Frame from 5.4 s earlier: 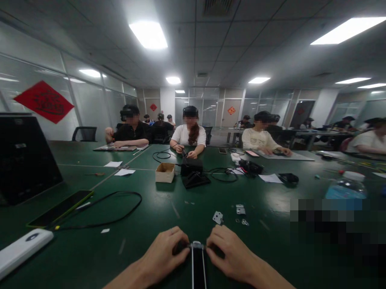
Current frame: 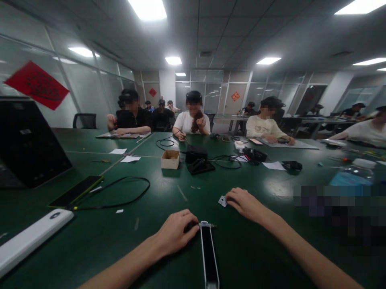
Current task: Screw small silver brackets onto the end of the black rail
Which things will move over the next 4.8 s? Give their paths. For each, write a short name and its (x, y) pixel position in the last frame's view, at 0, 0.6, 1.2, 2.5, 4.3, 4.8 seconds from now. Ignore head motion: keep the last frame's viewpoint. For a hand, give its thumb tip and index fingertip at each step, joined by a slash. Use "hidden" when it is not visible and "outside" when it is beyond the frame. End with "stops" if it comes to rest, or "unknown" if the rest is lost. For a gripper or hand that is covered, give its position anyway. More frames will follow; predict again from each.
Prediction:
small silver bracket: (223, 201) (224, 192) stops
right hand: (229, 200)/(225, 200) (228, 195)/(224, 193) (230, 201)/(224, 201) (217, 228)/(215, 224) unknown

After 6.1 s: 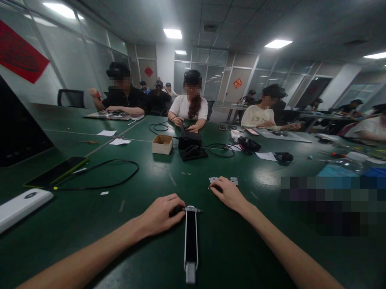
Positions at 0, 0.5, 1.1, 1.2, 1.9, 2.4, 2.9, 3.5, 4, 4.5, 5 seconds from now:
small metal nut: (209, 189) (210, 192) (217, 196) (217, 195) (207, 202) (200, 209) (199, 209) (201, 209) (200, 209) hidden hidden
right hand: (212, 188)/(210, 189) (213, 192)/(209, 191) (218, 196)/(219, 197) (218, 197)/(219, 197) (210, 207)/(208, 205) (204, 214)/(200, 212) (203, 213)/(199, 212) (207, 210)/(203, 211) (205, 212)/(202, 211) stops

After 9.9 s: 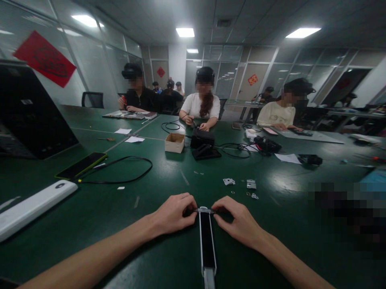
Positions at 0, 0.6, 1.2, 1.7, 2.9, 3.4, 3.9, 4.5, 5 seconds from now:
small silver washer: (248, 194) (248, 194) (248, 194) (248, 194) (248, 194) (241, 195) (235, 197) stops
right hand: (217, 215)/(213, 212) (215, 215)/(212, 213) (216, 215)/(213, 214) (215, 214)/(212, 213) (216, 215)/(214, 212) (229, 199)/(225, 193) (236, 198)/(235, 198) (238, 200)/(239, 202) (238, 201)/(236, 199)

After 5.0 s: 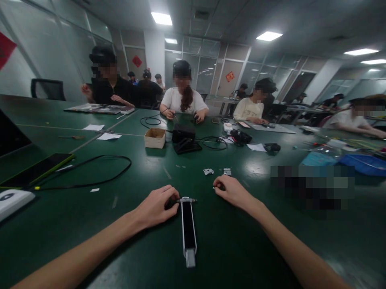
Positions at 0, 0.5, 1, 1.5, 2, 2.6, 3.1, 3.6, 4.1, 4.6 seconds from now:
small silver washer: (214, 187) (215, 188) (216, 193) (201, 190) (187, 208) hidden hidden hidden hidden hidden
left hand: (178, 204)/(179, 201) (178, 203)/(180, 201) (179, 204)/(179, 200) (179, 201)/(180, 194) (187, 215)/(189, 213) (171, 199)/(177, 194) (174, 207)/(178, 202) (177, 207)/(180, 202) stops
right hand: (216, 188)/(214, 187) (215, 188)/(215, 190) (216, 195)/(216, 194) (204, 192)/(201, 191) (193, 209)/(189, 213) (199, 200)/(197, 198) (198, 203)/(195, 204) (198, 203)/(195, 204) (197, 204)/(194, 201) (228, 174)/(227, 173)

